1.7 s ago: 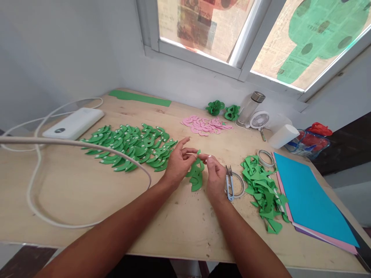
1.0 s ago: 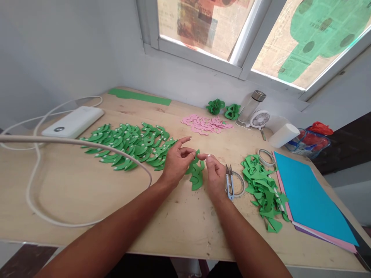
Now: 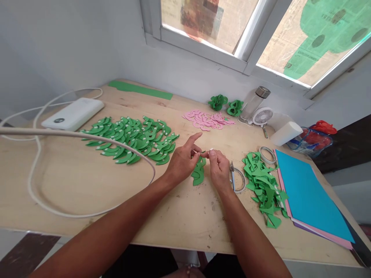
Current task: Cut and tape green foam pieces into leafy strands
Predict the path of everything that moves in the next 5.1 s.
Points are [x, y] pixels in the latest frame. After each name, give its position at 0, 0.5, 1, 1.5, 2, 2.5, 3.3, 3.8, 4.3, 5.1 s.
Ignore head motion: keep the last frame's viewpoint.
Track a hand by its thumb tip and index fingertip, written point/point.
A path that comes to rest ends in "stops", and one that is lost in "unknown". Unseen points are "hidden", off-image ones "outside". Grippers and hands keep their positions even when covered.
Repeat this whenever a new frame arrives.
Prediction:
right hand: [212, 151]/[201, 158] [213, 151]/[201, 157] [214, 150]/[202, 158] [213, 151]/[202, 158] [213, 151]/[202, 158] [212, 151]/[201, 158] [218, 150]/[206, 153] [216, 151]/[204, 151] [225, 148]/[209, 152] [228, 147]/[213, 149]

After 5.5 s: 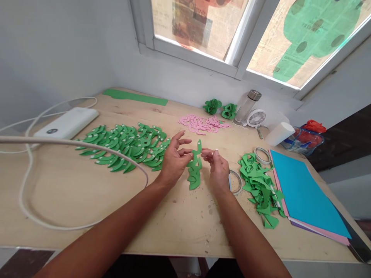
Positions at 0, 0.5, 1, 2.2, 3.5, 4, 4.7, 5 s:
left hand: [194, 154]/[186, 132] [196, 154]/[187, 133] [197, 152]/[186, 135] [200, 157]/[188, 138] [195, 159]/[190, 137] [195, 155]/[187, 136] [196, 153]/[191, 140] [196, 153]/[193, 142]
right hand: [216, 151]/[202, 153] [213, 152]/[199, 154] [215, 151]/[202, 152] [211, 154]/[199, 153] [205, 156]/[195, 154] [213, 153]/[201, 152] [210, 155]/[196, 155] [215, 153]/[202, 151]

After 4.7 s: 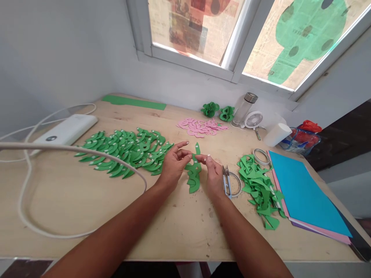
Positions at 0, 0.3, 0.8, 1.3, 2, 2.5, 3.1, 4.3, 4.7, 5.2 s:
wavy green foam leaf piece: [197, 155] [196, 156] [198, 166] [193, 155] [204, 149] [207, 148] [206, 148] [202, 146] [201, 146] [208, 144]
left hand: [194, 156]/[189, 143] [195, 156]/[191, 145] [199, 163]/[202, 150] [192, 153]/[185, 141] [192, 152]/[192, 149] [196, 154]/[196, 156] [197, 156]/[197, 158] [196, 155]/[195, 155] stops
right hand: [208, 157]/[195, 158] [213, 155]/[201, 154] [224, 152]/[208, 151] [219, 152]/[203, 152] [220, 152]/[204, 152] [222, 152]/[207, 151] [221, 153]/[207, 151] [210, 156]/[198, 155] [209, 157]/[195, 156] [213, 155]/[201, 152]

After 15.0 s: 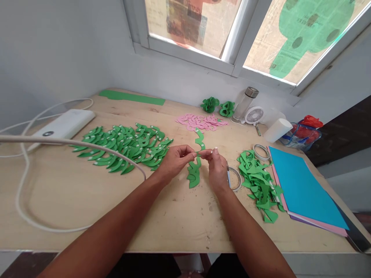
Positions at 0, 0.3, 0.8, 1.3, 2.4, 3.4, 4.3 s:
wavy green foam leaf piece: [200, 142] [199, 142] [196, 144] [188, 147] [194, 150] [196, 154] [195, 149]
left hand: [200, 154]/[196, 160] [200, 156]/[195, 161] [195, 148]/[192, 143] [195, 150]/[192, 151] [199, 157]/[197, 162] [195, 160]/[195, 162] [198, 156]/[198, 159]
right hand: [216, 150]/[200, 153] [214, 150]/[199, 154] [205, 154]/[192, 156] [193, 163]/[186, 164] [206, 157]/[195, 152] [202, 157]/[196, 146] [210, 153]/[197, 151]

